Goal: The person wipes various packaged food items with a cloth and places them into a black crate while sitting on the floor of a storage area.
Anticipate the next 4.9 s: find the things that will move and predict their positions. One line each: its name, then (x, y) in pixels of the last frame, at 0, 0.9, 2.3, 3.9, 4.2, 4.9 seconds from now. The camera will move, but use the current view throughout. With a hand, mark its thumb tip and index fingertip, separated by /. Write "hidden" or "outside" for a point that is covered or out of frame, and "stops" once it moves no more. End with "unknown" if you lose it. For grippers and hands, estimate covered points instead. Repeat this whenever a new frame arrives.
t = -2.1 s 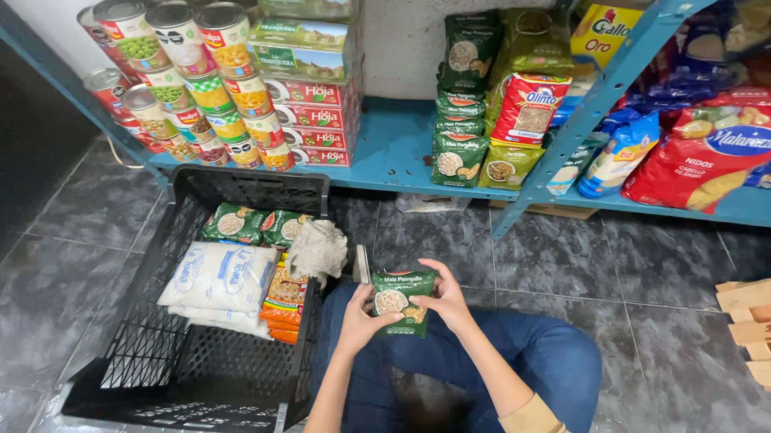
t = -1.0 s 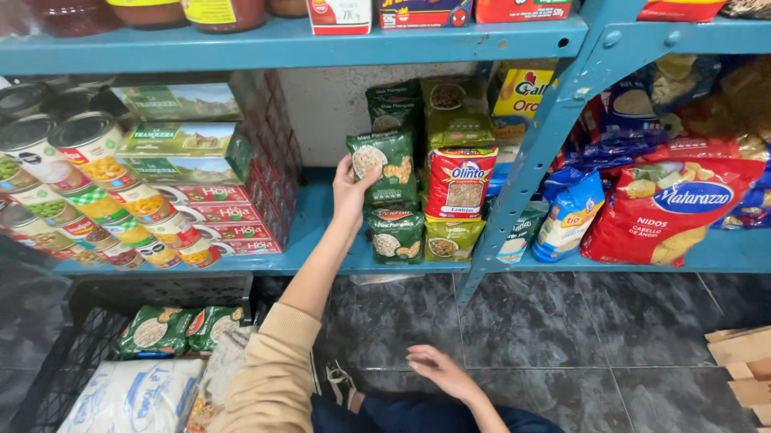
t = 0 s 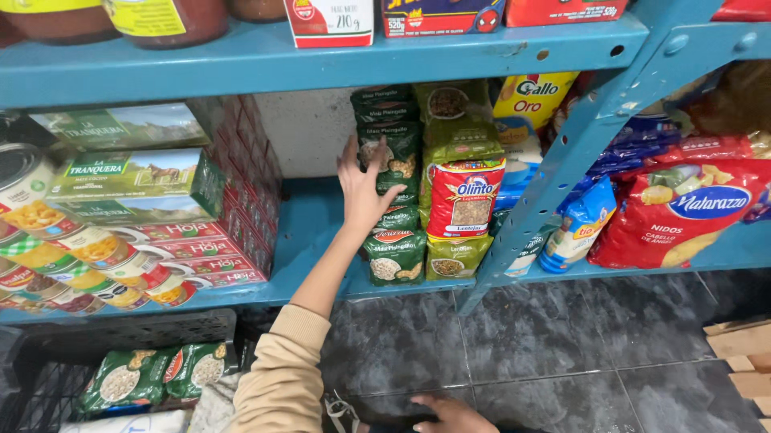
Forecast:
off-white cleaning cloth: (216, 407) hidden (268, 430) outside outside (360, 429)
left hand: (413, 183)/(389, 135) (374, 275)/(365, 231) outside outside outside outside
right hand: (416, 426)/(412, 408) (416, 432)/(415, 407) outside outside outside outside

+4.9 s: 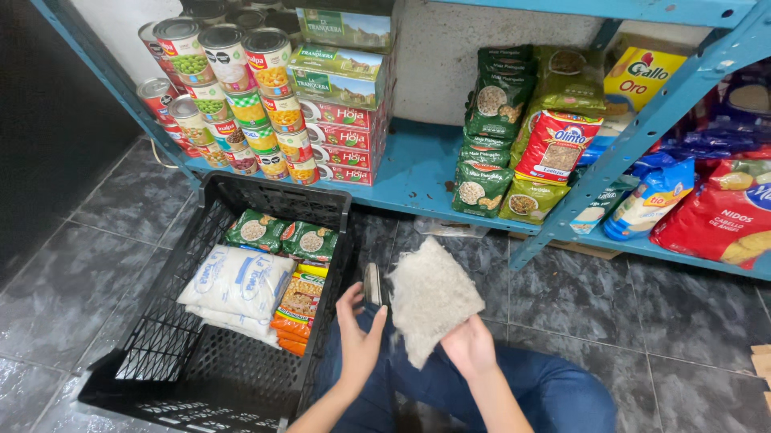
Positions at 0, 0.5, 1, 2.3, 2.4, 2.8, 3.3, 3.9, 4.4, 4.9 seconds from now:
green popcorn kernel bag: (310, 242) (310, 242) (310, 242) (314, 273) (344, 304) (398, 371) (376, 374) (358, 352) (357, 363) (358, 352)
off-white cleaning cloth: (431, 297) (396, 310) (429, 314) (417, 320) (411, 329) (441, 399) (426, 402) (436, 375) (368, 323) (366, 393)
left hand: (386, 316)/(368, 293) (382, 310)/(380, 294) (304, 256)/(306, 260) (302, 271)/(300, 262) (330, 300)/(327, 284) (376, 338)/(376, 310) (340, 326)/(343, 306) (320, 350)/(353, 333) (333, 343)/(360, 330) (331, 339)/(373, 347)
right hand: (469, 310)/(446, 293) (456, 342)/(431, 312) (442, 320)/(435, 313) (428, 326)/(420, 320) (423, 336)/(411, 329) (425, 405)/(417, 379) (410, 414)/(409, 382) (431, 387)/(427, 375) (371, 362)/(359, 321) (377, 431)/(349, 419)

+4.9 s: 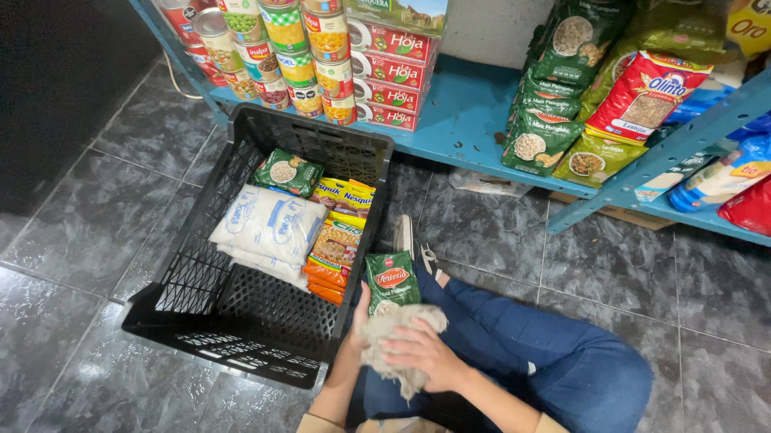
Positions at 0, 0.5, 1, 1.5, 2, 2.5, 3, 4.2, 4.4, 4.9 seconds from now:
green popcorn kernel bag: (394, 301) (392, 300) (391, 307) (393, 306) (441, 323) (446, 324) (444, 293) (417, 300) (417, 305) (398, 279)
off-white cleaning cloth: (401, 342) (399, 355) (397, 258) (418, 359) (484, 322) (492, 341) (464, 330) (441, 295) (446, 257) (422, 377)
left hand: (366, 286)/(409, 298) (362, 285)/(385, 277) (356, 278)/(393, 282) (362, 294)/(395, 288) (408, 301)/(434, 293) (427, 291)/(420, 260) (428, 326)/(425, 269) (376, 325)/(409, 286) (382, 321)/(396, 270) (357, 299)/(392, 262)
right hand: (410, 378)/(384, 364) (406, 368)/(384, 372) (402, 280)/(388, 255) (428, 379)/(407, 372) (487, 332)/(445, 313) (454, 357)/(458, 329) (450, 361)/(452, 341) (430, 336)/(423, 300) (445, 282)/(445, 252) (416, 432)/(403, 387)

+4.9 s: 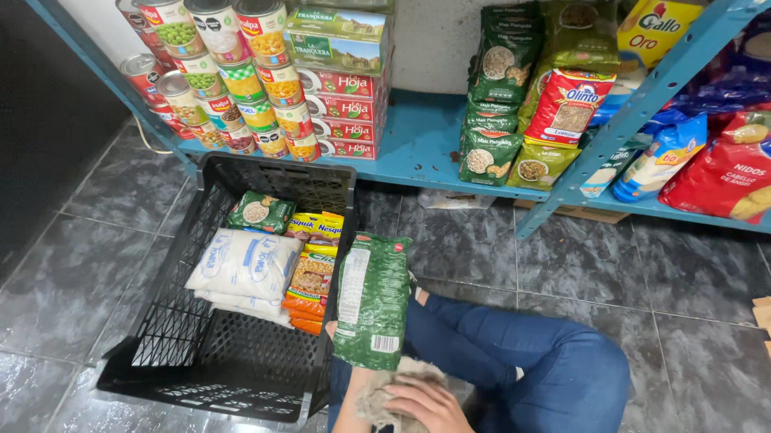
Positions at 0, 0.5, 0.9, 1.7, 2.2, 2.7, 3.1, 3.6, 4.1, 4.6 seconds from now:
green popcorn kernel bag: (372, 301) (379, 301) (378, 301) (378, 303) (378, 304) (382, 306) (450, 302) (471, 334) (474, 329) (444, 287)
off-white cleaning cloth: (400, 391) (402, 387) (403, 386) (402, 387) (401, 388) (440, 336) (440, 340) stops
left hand: (334, 326)/(365, 285) (340, 336)/(372, 306) (341, 339)/(381, 306) (348, 337)/(378, 303) (349, 337)/(380, 302) (370, 351)/(353, 291) (463, 358)/(475, 332) (452, 289)/(458, 293) (460, 286)/(444, 304) (430, 277)/(432, 276)
right hand: outside/(385, 405) (402, 396)/(405, 346) (401, 395)/(402, 346) (400, 397)/(410, 346) (400, 397)/(416, 344) (453, 328)/(456, 326) (476, 344)/(460, 313) (481, 377)/(473, 339) (482, 377)/(466, 338) (455, 297)/(451, 293)

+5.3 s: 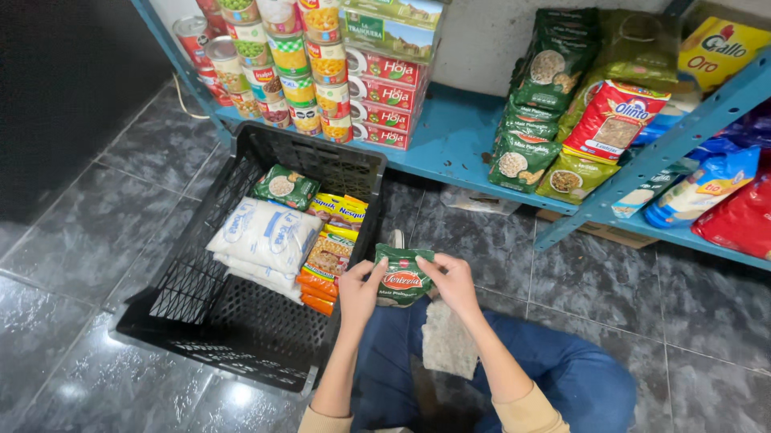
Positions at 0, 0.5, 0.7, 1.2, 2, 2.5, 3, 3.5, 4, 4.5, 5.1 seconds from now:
green popcorn kernel bag: (402, 275) (399, 288) (399, 289) (398, 284) (462, 273) (550, 102) (558, 90) (562, 89) (560, 91) (551, 96) (551, 96)
off-white cleaning cloth: (451, 339) (451, 339) (451, 339) (451, 339) (451, 339) (451, 339) (451, 339) (451, 339) (451, 339) (451, 322) (453, 333)
left hand: (386, 271)/(384, 288) (382, 278)/(377, 285) (378, 285)/(377, 269) (375, 267)/(380, 261) (468, 282)/(449, 246) (561, 108)/(544, 78) (578, 85)/(557, 45) (572, 117)/(577, 53) (567, 121)/(574, 53) (496, 148)/(491, 123) (314, 222)/(303, 212)
right hand: (421, 268)/(421, 273) (409, 280)/(411, 260) (409, 279)/(404, 277) (390, 312)/(402, 270) (483, 274)/(485, 257) (504, 270)/(496, 262) (494, 271)/(486, 264) (483, 272)/(475, 266) (481, 276)/(475, 267) (467, 319)/(457, 296) (454, 333)/(449, 325)

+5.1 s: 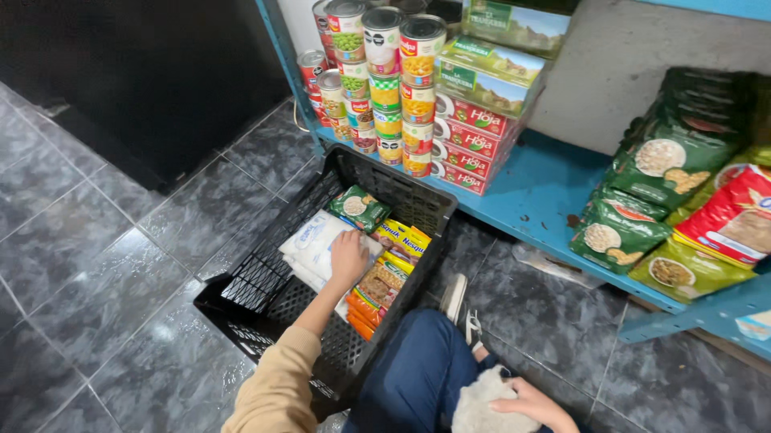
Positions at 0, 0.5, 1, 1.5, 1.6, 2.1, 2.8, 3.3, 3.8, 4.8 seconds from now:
green popcorn kernel bag: (359, 208) (359, 208) (359, 207) (358, 211) (363, 210) (384, 223) (484, 390) (470, 404) (443, 382) (429, 366)
off-white cleaning cloth: (494, 405) (512, 383) (513, 377) (510, 373) (511, 373) (509, 358) (526, 409) outside outside (420, 414)
left hand: (371, 251)/(364, 239) (358, 208)/(331, 212) (354, 202)/(332, 190) (365, 206)/(332, 213) (362, 206)/(335, 200) (384, 229)/(371, 201) (468, 382)/(467, 344) (454, 344)/(481, 338) (413, 363)/(443, 362) (404, 345)/(440, 368)
right hand: (489, 408)/(488, 396) (518, 383)/(514, 363) (524, 383)/(519, 361) (529, 384)/(518, 358) (529, 380)/(521, 356) (536, 356)/(517, 349) outside/(493, 397) outside/(482, 420) (497, 427)/(487, 415) outside/(380, 430)

